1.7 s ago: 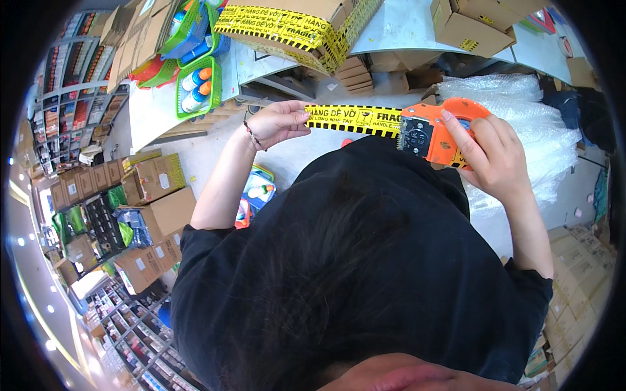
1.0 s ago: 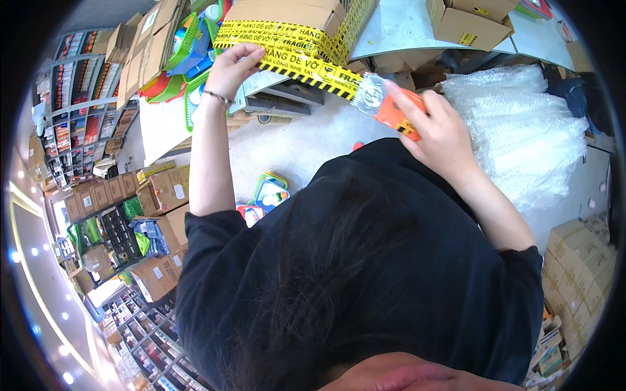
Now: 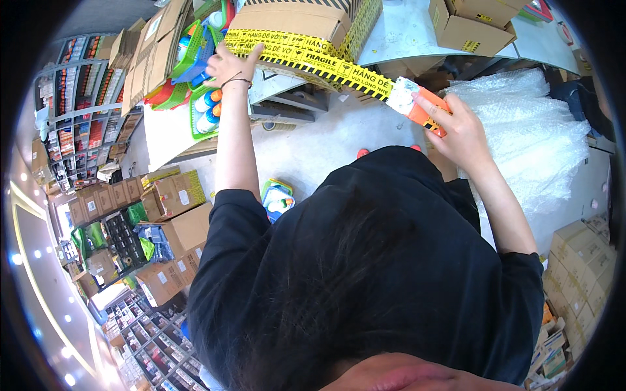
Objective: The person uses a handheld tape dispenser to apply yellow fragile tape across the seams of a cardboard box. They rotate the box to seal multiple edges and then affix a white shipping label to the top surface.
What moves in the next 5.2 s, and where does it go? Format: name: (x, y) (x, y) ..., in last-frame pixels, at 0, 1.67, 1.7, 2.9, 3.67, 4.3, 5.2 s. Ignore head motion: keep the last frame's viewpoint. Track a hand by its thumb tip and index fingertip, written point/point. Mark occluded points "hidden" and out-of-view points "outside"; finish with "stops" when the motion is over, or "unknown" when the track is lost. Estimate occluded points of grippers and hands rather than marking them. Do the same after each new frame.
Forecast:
cardboard box with yellow fragile tape: (298, 35) (298, 35) (298, 35) (302, 23) (259, 7) (294, 21) (302, 27)
orange tape dispenser with yellow tape: (421, 106) (385, 117) (390, 120) (355, 99) (357, 71) (401, 84) (369, 98)
left hand: (256, 51)/(220, 46) (323, 104)/(337, 86) (323, 105)/(337, 86) (246, 24)/(230, 33) (284, 69)/(281, 24) (297, 61)/(303, 27) (281, 74)/(305, 35)
right hand: (432, 128)/(417, 98) (386, 129)/(379, 110) (389, 130)/(381, 112) (369, 49)/(361, 68) (355, 98)/(363, 50) (418, 107)/(401, 73) (376, 110)/(366, 91)

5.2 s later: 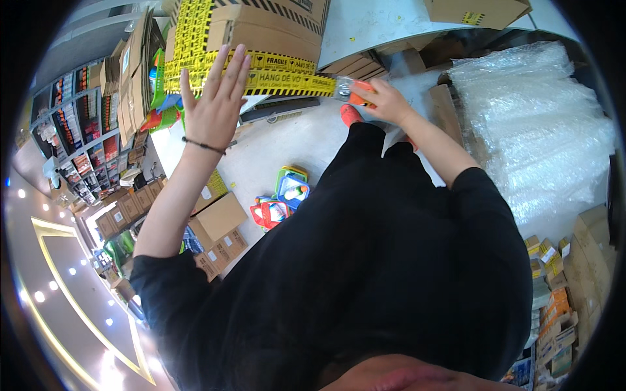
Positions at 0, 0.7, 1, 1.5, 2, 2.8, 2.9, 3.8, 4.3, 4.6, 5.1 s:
cardboard box with yellow fragile tape: (249, 44) (249, 44) (245, 42) (246, 33) (241, 45) (247, 60) stops
orange tape dispenser with yellow tape: (357, 93) (333, 86) (330, 82) (323, 82) (309, 84) (357, 82) (350, 82) (434, 127) (412, 133) (412, 133) (417, 130)
left hand: (242, 101)/(249, 57) (301, 110)/(309, 80) (193, 31)/(175, 20) (181, 50)/(200, 44) (235, 101)/(211, 75) (286, 111)/(289, 71) (287, 106)/(293, 69) (358, 104)/(394, 115) (354, 104)/(393, 114) (366, 114)/(391, 119) (372, 119)/(395, 116)
right hand: (367, 105)/(350, 89) (338, 101)/(330, 83) (332, 45)/(336, 48) (281, 33)/(310, 38) (304, 109)/(264, 69) (373, 99)/(343, 82) (365, 98)/(336, 81) (431, 145)/(423, 92) (422, 164)/(383, 136) (421, 161)/(383, 134) (422, 162)/(390, 128)

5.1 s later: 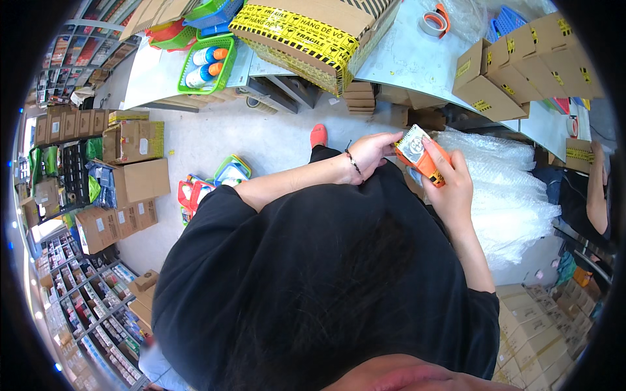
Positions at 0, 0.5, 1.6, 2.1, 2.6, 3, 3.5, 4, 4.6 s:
orange tape dispenser with yellow tape: (423, 155) (417, 151) (435, 146) (432, 144) (430, 142) (401, 149) (340, 112) (340, 103) (339, 108)
left hand: (398, 132)/(409, 140) (395, 111)/(402, 124) (239, 26)/(214, 18) (232, 33)/(209, 14) (316, 75)/(333, 57) (301, 73)/(326, 65) (295, 81)/(326, 75) (320, 110)/(337, 97) outside/(237, 3)
right hand: (424, 177)/(425, 140) (424, 178)/(413, 146) (438, 168)/(433, 134) (437, 168)/(431, 134) (433, 162)/(428, 131) (401, 162)/(396, 141) (341, 127)/(337, 107) (340, 124)/(339, 107) (363, 66)/(343, 78)

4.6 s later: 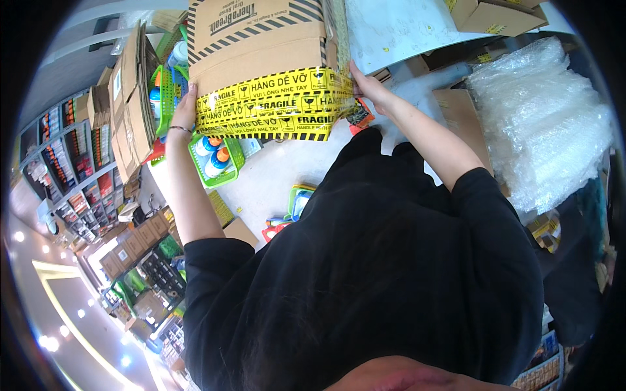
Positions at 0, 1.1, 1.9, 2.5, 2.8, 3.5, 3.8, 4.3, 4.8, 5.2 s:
cardboard box with yellow fragile tape: (269, 66) (232, 66) (246, 71) (261, 67) (261, 67) (261, 67) (261, 67) (261, 67) (253, 65) (257, 70)
orange tape dispenser with yellow tape: (359, 115) (319, 108) (312, 116) (446, 111) (410, 108) (341, 106) (338, 105) (335, 100) (357, 101) (357, 101)
left hand: (193, 82)/(186, 90) (237, 119)/(211, 105) (253, 108)/(232, 90) (262, 111)/(264, 85) (255, 116)/(271, 93) (251, 138)/(265, 108) (308, 133)/(317, 101) (293, 76)/(293, 34) (181, 67)/(191, 67) (180, 81)/(197, 76)
right hand: (351, 60)/(341, 80) (330, 140)/(328, 73) (356, 136)/(307, 117) (462, 131)/(439, 106) (424, 122)/(408, 107) (356, 115)/(338, 103) (352, 114)/(334, 102) (357, 110)/(342, 95) (347, 26)/(340, 45) (348, 15)/(354, 36)

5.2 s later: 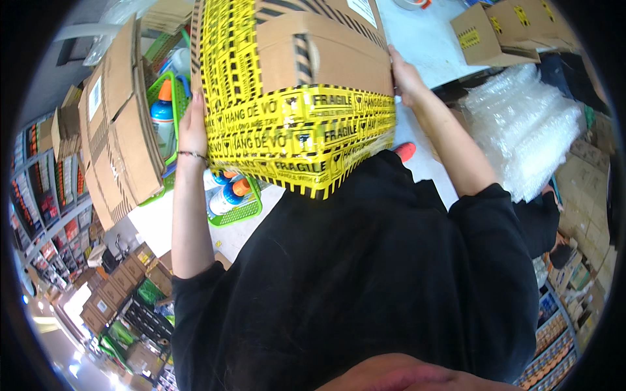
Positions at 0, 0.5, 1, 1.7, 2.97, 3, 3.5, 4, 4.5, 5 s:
cardboard box with yellow fragile tape: (293, 90) (337, 92) (337, 92) (337, 92) (337, 92) (337, 92) (337, 92) (320, 81) (275, 73) (325, 106)
orange tape dispenser with yellow tape: (372, 125) (372, 125) (384, 135) (439, 127) (377, 129) (377, 128) (399, 122) (399, 122) (406, 111) (408, 111)
left hand: (195, 94)/(210, 91) (228, 100)/(218, 80) (406, 150)/(390, 138) (376, 142)/(364, 144) (386, 155)/(393, 126) (383, 151)/(389, 124) (380, 101)/(360, 53) (223, 83)/(214, 89) (183, 91)/(191, 90) (325, 135)/(350, 99)
right hand: (388, 45)/(380, 63) (444, 112)/(444, 86) (409, 171)/(433, 117) (459, 145)/(452, 136) (384, 138)/(375, 128) (385, 137)/(375, 128) (394, 94)/(388, 80) (399, 72)/(386, 84) (414, 92)/(405, 68) (416, 122)/(416, 86)

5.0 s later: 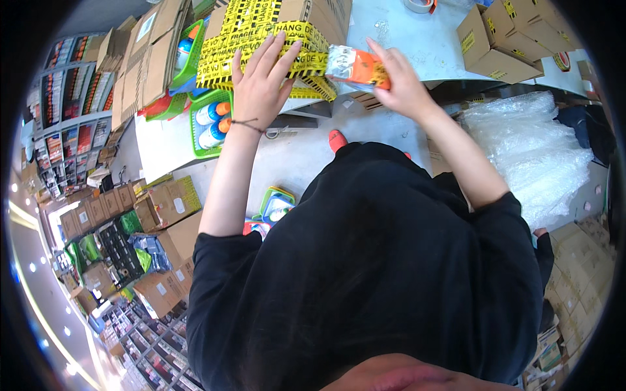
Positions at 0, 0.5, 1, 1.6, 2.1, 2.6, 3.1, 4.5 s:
cardboard box with yellow fragile tape: (274, 44) (287, 53) (291, 52) (281, 48) (281, 48) (299, 26) (302, 13) (299, 13)
orange tape dispenser with yellow tape: (358, 67) (389, 98) (348, 89) (395, 117) (440, 57) (449, 64) stops
left hand: (282, 76)/(299, 44) (269, 65)/(298, 43) (268, 68)/(298, 49) (326, 71)/(291, 72) (342, 102)/(321, 107) (292, 125)/(313, 112) (259, 108)/(301, 78) (231, 21)/outside
right hand: (373, 86)/(364, 44) (405, 116)/(385, 95) (364, 104)/(344, 86) (389, 113)/(382, 106) (423, 28)/(424, 14) outside outside outside

